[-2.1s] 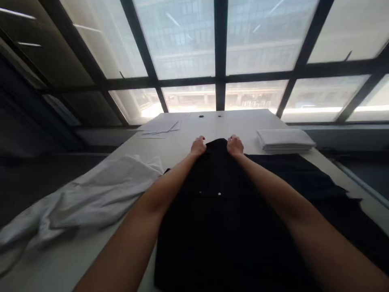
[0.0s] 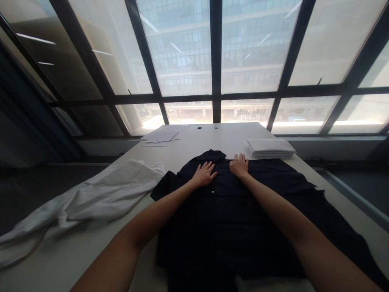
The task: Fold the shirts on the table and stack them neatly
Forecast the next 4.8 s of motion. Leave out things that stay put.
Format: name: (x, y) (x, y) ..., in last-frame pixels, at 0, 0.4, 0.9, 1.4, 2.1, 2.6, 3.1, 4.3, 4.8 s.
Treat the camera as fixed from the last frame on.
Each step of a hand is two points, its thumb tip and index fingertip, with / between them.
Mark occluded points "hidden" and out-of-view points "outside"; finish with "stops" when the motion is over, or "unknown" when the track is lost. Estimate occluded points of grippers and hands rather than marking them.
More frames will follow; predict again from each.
left hand: (217, 173)/(216, 165) (216, 168)/(214, 160) (212, 170)/(212, 162) (202, 174)/(203, 168) stops
right hand: (232, 161)/(236, 154) (226, 166)/(231, 159) (259, 175)/(262, 168) (276, 177)/(277, 171) (278, 178)/(278, 172) (278, 178)/(278, 172) (278, 178)/(278, 173) (235, 231)/(221, 222) outside/(211, 260)

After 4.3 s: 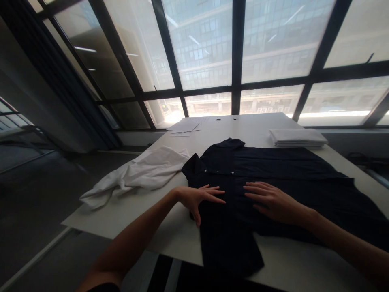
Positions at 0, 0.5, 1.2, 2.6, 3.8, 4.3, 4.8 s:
left hand: (198, 231)/(227, 203) (205, 245)/(232, 231) (210, 249)/(233, 234) (223, 191)/(227, 178) (230, 230)/(243, 198) (220, 158)/(223, 154) (216, 144)/(216, 143)
right hand: (256, 206)/(243, 197) (261, 254)/(235, 223) (254, 250)/(249, 252) (251, 208)/(244, 193) (247, 224)/(236, 203) (253, 166)/(249, 162) (244, 144)/(244, 142)

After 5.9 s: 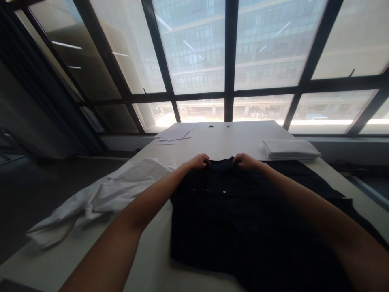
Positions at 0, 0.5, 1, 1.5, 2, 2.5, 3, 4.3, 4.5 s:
left hand: (203, 164)/(211, 165) (216, 166)/(214, 160) (212, 165)/(211, 158) (224, 170)/(219, 162) (225, 172)/(218, 161) (211, 164)/(203, 159) (207, 167)/(205, 163) (202, 190)/(199, 177) (203, 191)/(200, 176)
right hand: (240, 164)/(233, 165) (225, 164)/(223, 158) (219, 165)/(218, 160) (230, 157)/(232, 152) (222, 164)/(223, 160) (225, 165)/(227, 158) stops

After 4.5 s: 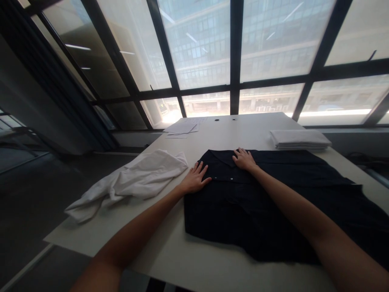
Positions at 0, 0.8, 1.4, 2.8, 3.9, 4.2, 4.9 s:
dark navy button-up shirt: (264, 195) (261, 195) (258, 197) (260, 194) (262, 202) (263, 203) (259, 199)
left hand: (211, 178)/(207, 166) (207, 177)/(207, 167) (204, 178)/(206, 169) (216, 151)/(215, 151) (209, 169)/(214, 168) (210, 170)/(213, 170) (250, 174)/(254, 170)
right hand: (232, 156)/(234, 151) (250, 153)/(249, 147) (294, 161)/(294, 154) (286, 152)/(280, 151) (313, 181)/(303, 177) (312, 184)/(305, 181) (248, 163)/(246, 155)

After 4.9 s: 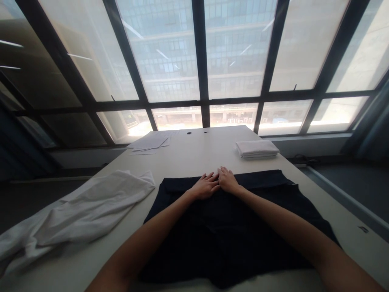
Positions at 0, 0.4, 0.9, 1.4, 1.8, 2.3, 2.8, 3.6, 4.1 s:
dark navy button-up shirt: (231, 211) (232, 210) (233, 212) (234, 212) (234, 212) (235, 213) (233, 218) stops
left hand: (220, 187)/(224, 182) (222, 189)/(224, 179) (222, 188)/(224, 179) (206, 186)/(208, 177) (193, 187)/(197, 178) (188, 191)/(195, 181) outside/(192, 246) (156, 268)/(182, 261) (161, 269)/(178, 261)
right hand: (219, 176)/(217, 168) (228, 176)/(230, 169) (263, 172)/(267, 167) (263, 172)/(267, 167) (264, 171)/(268, 166) (267, 172)/(269, 165) (284, 210)/(273, 198) (347, 263)/(315, 243) (331, 259)/(316, 252)

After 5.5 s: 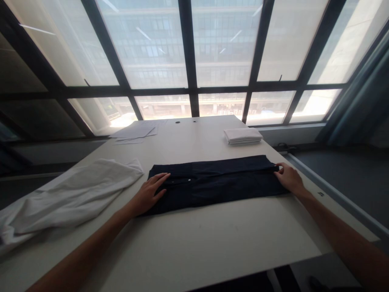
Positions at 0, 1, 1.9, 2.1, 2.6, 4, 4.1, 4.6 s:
right hand: (276, 172)/(275, 166) (251, 165)/(255, 159) (271, 161)/(271, 163) (271, 166)/(270, 165) (281, 159)/(278, 156) (250, 171)/(248, 164) stops

